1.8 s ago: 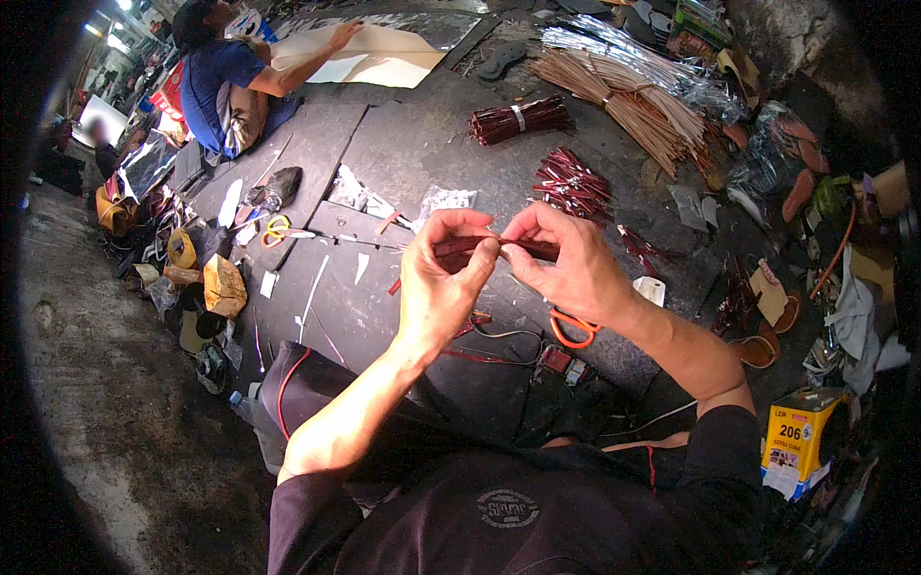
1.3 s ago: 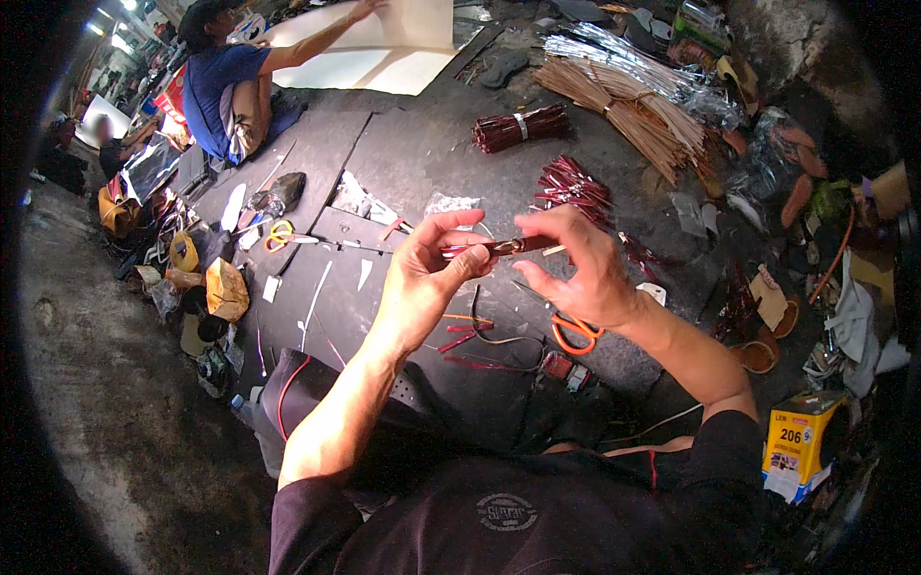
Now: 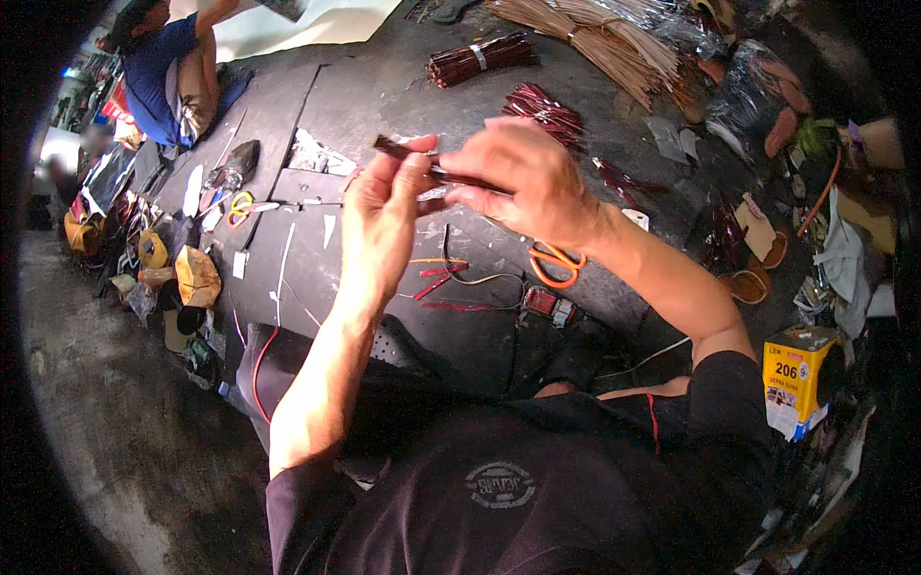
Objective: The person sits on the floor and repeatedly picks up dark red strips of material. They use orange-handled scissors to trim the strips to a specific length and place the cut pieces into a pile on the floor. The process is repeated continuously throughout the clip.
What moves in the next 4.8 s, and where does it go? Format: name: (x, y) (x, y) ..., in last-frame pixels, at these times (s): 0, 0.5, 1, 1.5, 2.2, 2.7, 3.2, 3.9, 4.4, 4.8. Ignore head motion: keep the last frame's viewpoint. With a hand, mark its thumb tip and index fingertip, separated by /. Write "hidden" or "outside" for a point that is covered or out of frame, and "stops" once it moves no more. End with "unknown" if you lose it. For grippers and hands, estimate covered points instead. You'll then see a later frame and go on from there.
dark red strap with metal ornament: (439, 171) (338, 141) (387, 144) (391, 139) (412, 152) (420, 161) (412, 163) (415, 170) (410, 157) (392, 145)
left hand: (418, 153)/(436, 144) (317, 119)/(326, 109) (355, 131)/(374, 128) (363, 136)/(380, 122) (376, 151)/(407, 138) (413, 166)/(413, 155) (400, 160)/(409, 153) (419, 169)/(417, 154) (415, 159)/(410, 143) (386, 145)/(385, 133)
right hand: (462, 179)/(463, 150) (541, 188)/(534, 187) (533, 157)/(535, 154) (441, 152)/(434, 153) (436, 158)/(438, 164) (432, 165)/(438, 171) (454, 167)/(462, 177) (439, 172)/(455, 169) (464, 181)/(477, 175) (485, 220)/(502, 190)

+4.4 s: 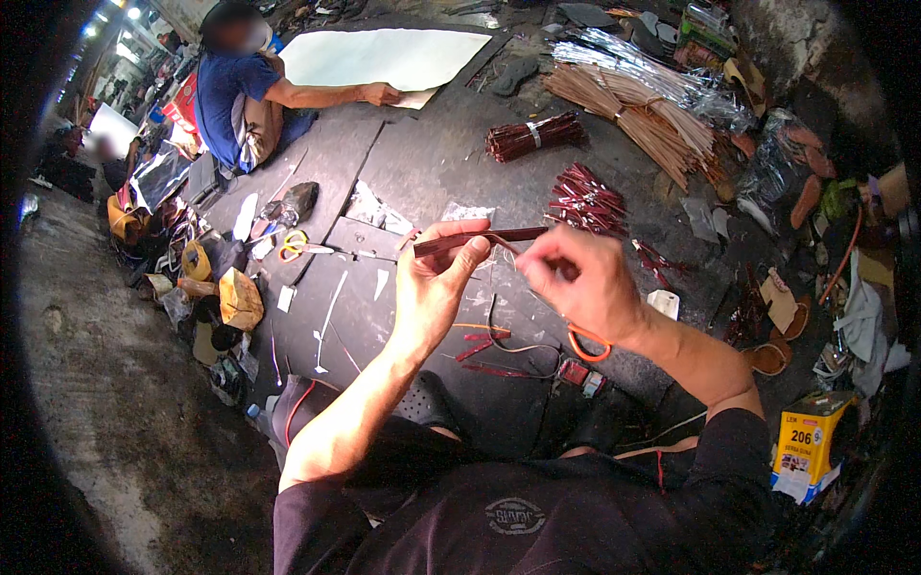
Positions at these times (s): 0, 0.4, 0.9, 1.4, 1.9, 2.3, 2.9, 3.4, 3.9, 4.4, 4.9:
dark red strap with metal ornament: (481, 239) (465, 224) (450, 207) (446, 203) (443, 202) (446, 206) (442, 205) (457, 214) (440, 208) (501, 234) (500, 236)
orange-handled scissors: (578, 335) (578, 335) (581, 319) (541, 267) (543, 273) (541, 268) (544, 264) (535, 260) (562, 287) (576, 316) (576, 316)
left hand: (486, 242)/(481, 225) (460, 225)/(458, 212) (434, 210)/(440, 199) (435, 207)/(436, 195) (430, 208)/(432, 195) (435, 209)/(438, 196) (435, 208)/(436, 196) (456, 219)/(454, 207) (429, 209)/(429, 199) (503, 237)/(501, 224) (492, 235)/(500, 226)
right hand: (527, 266)/(537, 261) (536, 298)/(553, 271) (592, 337)/(594, 311) (548, 303)/(562, 257) (544, 318)/(559, 267) (534, 324)/(566, 262) (536, 318)/(568, 255) (527, 316)/(561, 257) (560, 318)/(578, 284) (539, 244)/(537, 234) (527, 252)/(522, 222)

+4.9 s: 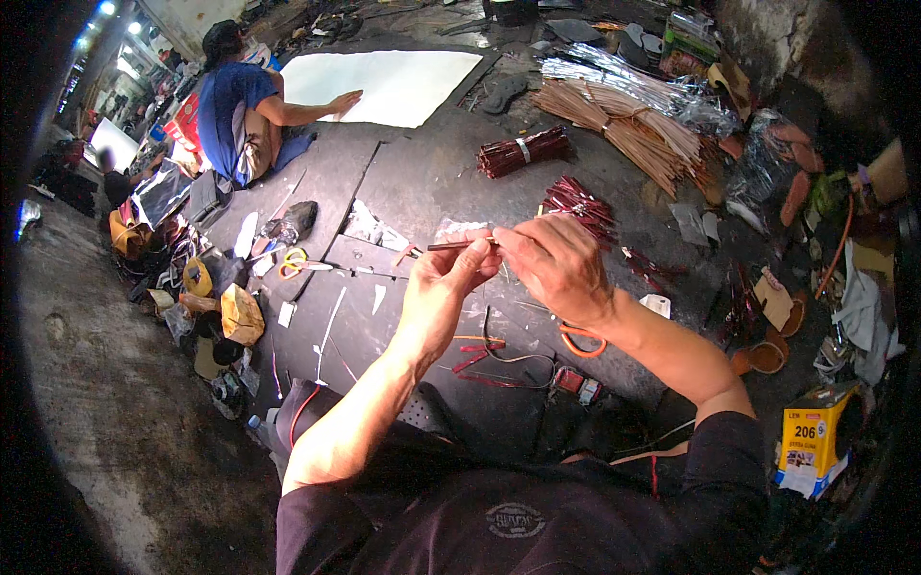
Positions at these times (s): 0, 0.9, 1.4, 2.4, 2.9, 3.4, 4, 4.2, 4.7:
dark red strap with metal ornament: (486, 243) (506, 267) hidden hidden hidden hidden hidden hidden hidden
dark red strap with metal ornament: hidden hidden hidden (642, 262) (458, 246) (367, 212) (423, 225) (426, 226) (438, 216)
left hand: (478, 242)/(487, 235) (470, 252)/(477, 247) (483, 264)/(481, 246) (464, 280)/(463, 263) (451, 232)/(466, 236) (349, 204)/(362, 197) (393, 213)/(422, 205) (393, 213)/(424, 203) (412, 211)/(432, 203)
right hand: (512, 257)/(506, 229) (549, 277)/(544, 275) (640, 249)/(632, 242) (659, 266)/(661, 266) (487, 260)/(480, 246) (566, 227)/(569, 221) (534, 236)/(534, 235) (535, 237)/(536, 236) (514, 179)/(510, 174)

